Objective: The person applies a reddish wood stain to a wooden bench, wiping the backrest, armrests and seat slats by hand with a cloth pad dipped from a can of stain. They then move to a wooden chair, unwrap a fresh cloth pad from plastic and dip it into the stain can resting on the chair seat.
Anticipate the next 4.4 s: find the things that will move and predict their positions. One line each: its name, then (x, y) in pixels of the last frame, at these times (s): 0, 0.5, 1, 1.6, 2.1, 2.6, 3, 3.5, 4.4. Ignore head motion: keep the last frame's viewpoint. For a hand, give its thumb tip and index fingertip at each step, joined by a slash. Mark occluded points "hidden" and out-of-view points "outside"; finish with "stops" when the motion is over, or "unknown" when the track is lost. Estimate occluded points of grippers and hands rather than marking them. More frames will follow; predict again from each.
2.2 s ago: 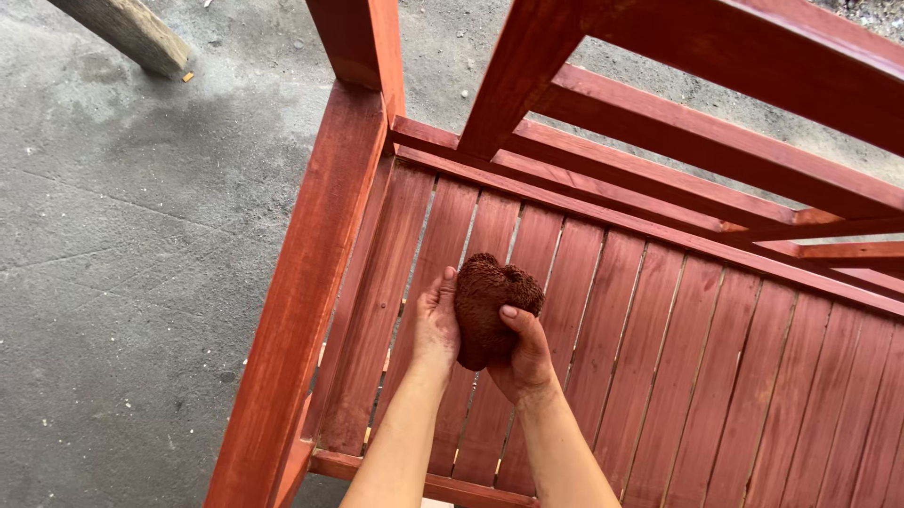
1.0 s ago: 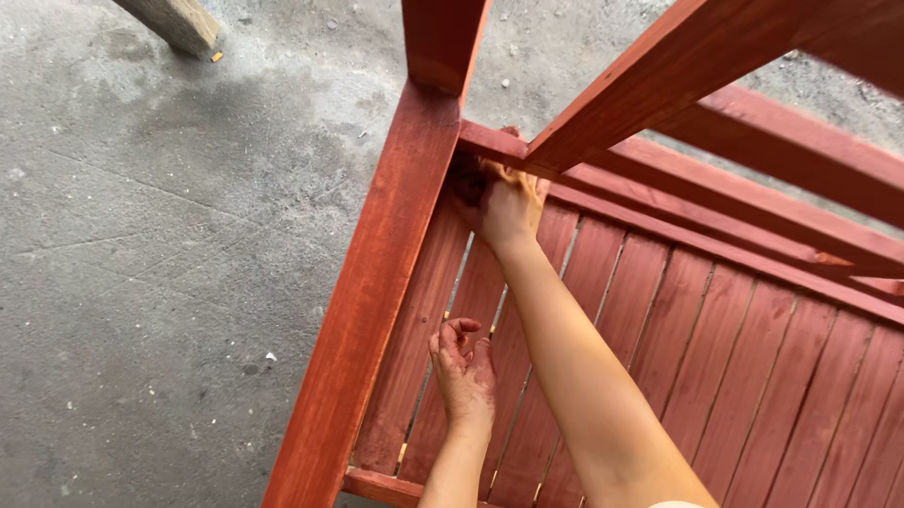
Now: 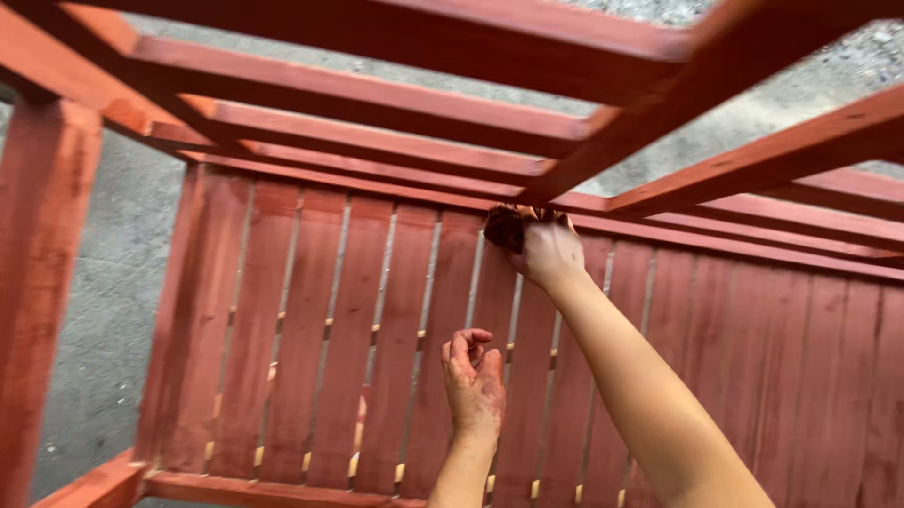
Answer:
reddish-brown stain-soaked cloth pad: (508, 229) (643, 254) (736, 272) (811, 295) outside outside (872, 339) outside outside
left hand: (495, 355)/(488, 340) (592, 386)/(585, 371) (696, 368)/(692, 330) (862, 377)/(861, 344) (879, 390)/(873, 362) (891, 396)/(887, 373) (897, 403)/(895, 380) outside outside
right hand: (525, 251)/(525, 222) (653, 284)/(662, 269) (739, 298)/(753, 265) (818, 321)/(829, 299) outside outside (876, 358)/(879, 329) outside outside

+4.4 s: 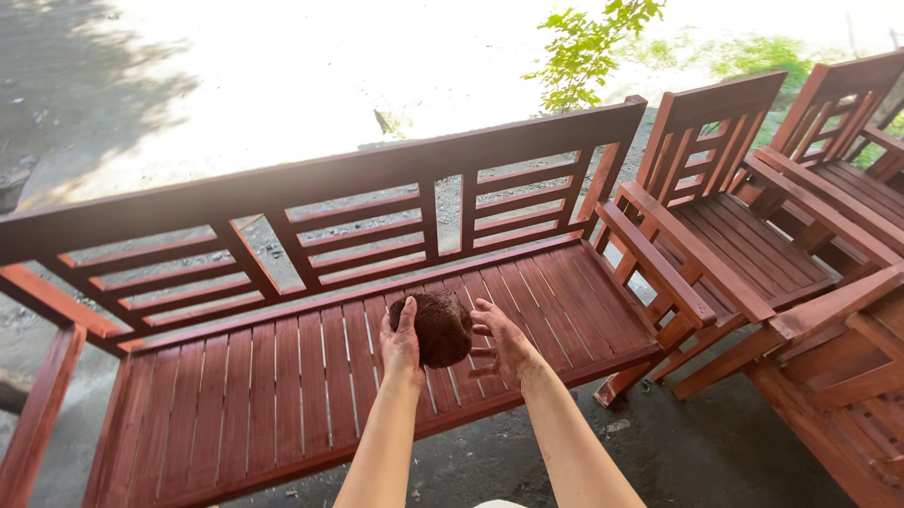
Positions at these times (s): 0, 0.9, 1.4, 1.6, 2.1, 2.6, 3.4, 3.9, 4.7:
reddish-brown stain-soaked cloth pad: (435, 329) (523, 354) (471, 339) (481, 345) (567, 325) (574, 360) (526, 326) (361, 442) outside
left hand: (410, 300)/(409, 300) (492, 323)/(499, 339) (450, 320)/(455, 327) (482, 323)/(477, 328) (565, 310)/(558, 316) (573, 346)/(566, 355) (500, 318)/(508, 327) (310, 444)/(330, 442) outside
right hand: (474, 312)/(478, 302) (536, 314)/(518, 322) (490, 303)/(462, 313) (498, 309)/(479, 312) (590, 321)/(580, 322) (607, 359)/(611, 345) (535, 295)/(515, 300) (360, 389)/(343, 415) outside

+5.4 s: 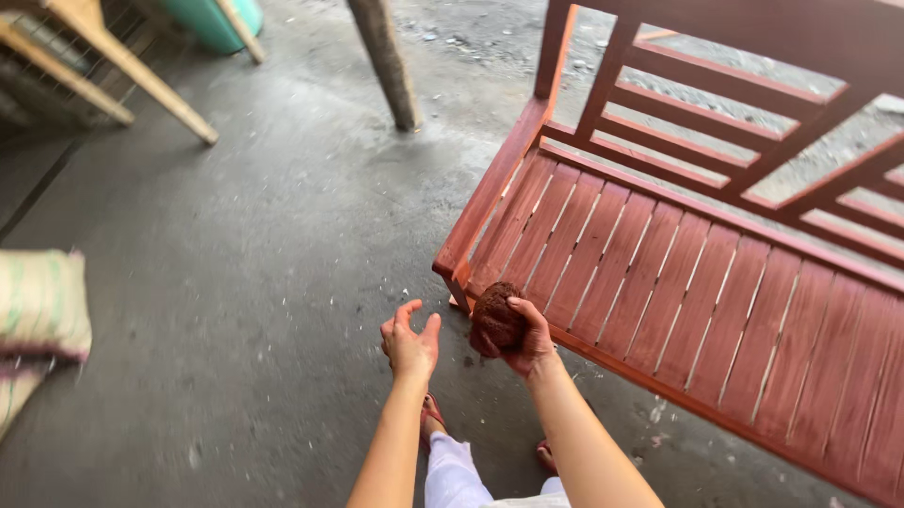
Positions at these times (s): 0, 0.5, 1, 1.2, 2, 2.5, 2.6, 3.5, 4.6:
reddish-brown stain-soaked cloth pad: (497, 319) (478, 311) (499, 283) (519, 247) (552, 175) (505, 261) (497, 276) (467, 408) outside
left hand: (437, 320)/(417, 305) (415, 307)/(407, 287) (453, 246)/(451, 234) (465, 233)/(463, 221) (460, 240)/(459, 229) (463, 233)/(469, 223) (460, 233)/(467, 223) (471, 354)/(482, 344) outside
right hand: (516, 295)/(492, 292) (496, 296)/(497, 299) (503, 268)/(502, 271) (522, 233)/(521, 241) (551, 162)/(557, 162) (506, 247)/(510, 244) (499, 262)/(504, 258) (491, 406)/(493, 394) outside

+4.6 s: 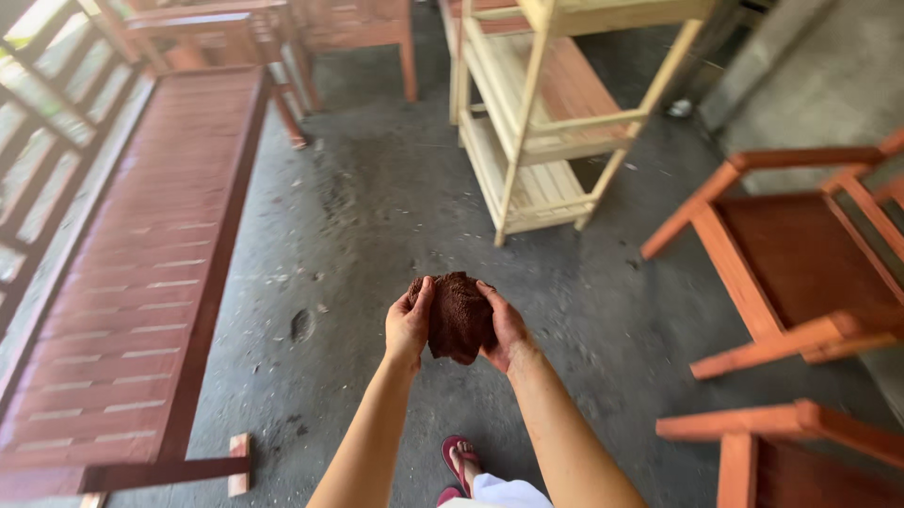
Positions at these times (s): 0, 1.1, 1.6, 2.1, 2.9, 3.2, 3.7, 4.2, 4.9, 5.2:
reddish-brown stain-soaked cloth pad: (456, 316) outside outside outside hidden hidden hidden hidden hidden hidden
left hand: (427, 278)/(439, 283) outside outside outside (753, 364)/(745, 348) (738, 272)/(730, 260) (725, 165)/(719, 159) (745, 92)/(738, 88) (662, 59)/(650, 60) (650, 21)/(641, 22)
right hand: (483, 280)/(459, 284) outside outside outside (791, 372)/(808, 359) (774, 287)/(796, 266) (761, 167)/(776, 154) (767, 78)/(786, 61) (703, 11)/outside (710, 1)/outside

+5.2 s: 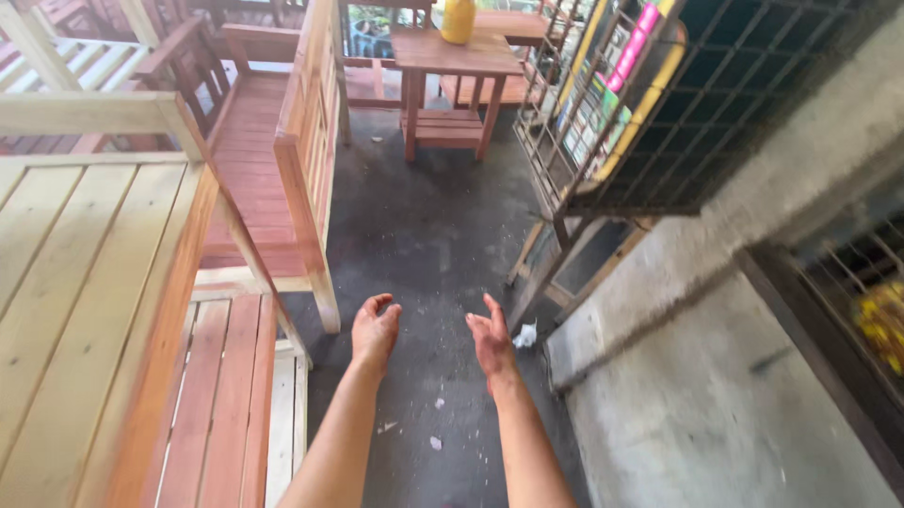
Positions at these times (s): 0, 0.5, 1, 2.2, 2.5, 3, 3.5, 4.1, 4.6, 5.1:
knotted plastic bag with reddish contents: hidden hidden (664, 59) (664, 59) (664, 59) (677, 73) (665, 9) (532, 29) (374, 58) (306, 124)
left hand: (397, 312)/(393, 302) (427, 200)/(423, 193) (459, 127)/(458, 123) (600, 118)/(606, 117) (647, 129)/(649, 129) (660, 135)/(672, 131) (664, 86)/(670, 88) (551, 83)/(538, 99) (372, 106)/(364, 120) (302, 192)/(297, 207)
right hand: (469, 320)/(485, 297) (455, 207)/(477, 191) (480, 126)/(508, 116) (597, 120)/(625, 116) (636, 126)/(661, 125) (654, 141)/(672, 143) (652, 121)/(665, 131) (513, 114)/(534, 123) (333, 113)/(355, 133) (263, 201)/(293, 220)

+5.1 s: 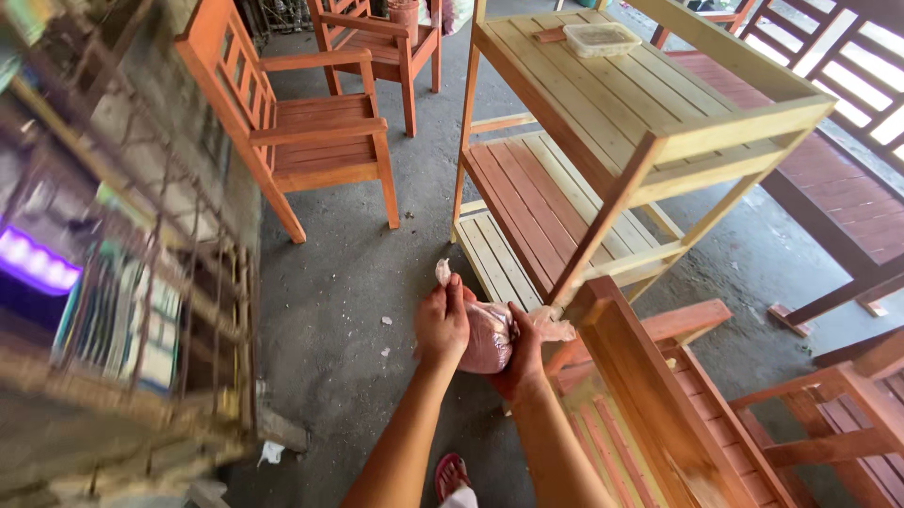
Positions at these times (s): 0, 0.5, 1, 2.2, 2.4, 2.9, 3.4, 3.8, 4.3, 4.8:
knotted plastic bag with reddish contents: (484, 337) (440, 185) (380, 70) outside outside outside (397, 9) (398, 14) (394, 11) (394, 19)
left hand: (454, 280)/(466, 300) (420, 161)/(429, 182) (362, 67)/(372, 89) (390, 14)/(381, 12) (392, 7)/(397, 12) (398, 11)/(401, 23) (397, 44)/(400, 58) (396, 48)/(393, 67) (394, 42)/(396, 62) (394, 56)/(399, 74)
right hand: (509, 311)/(472, 310) (464, 183)/(432, 187) (401, 92)/(377, 101) (401, 23)/(390, 32) (408, 18)/(398, 26) (417, 3)/(419, 5) (407, 33)/(396, 41) (402, 34)/(400, 48) (399, 37)/(400, 50) (395, 37)/(398, 51)

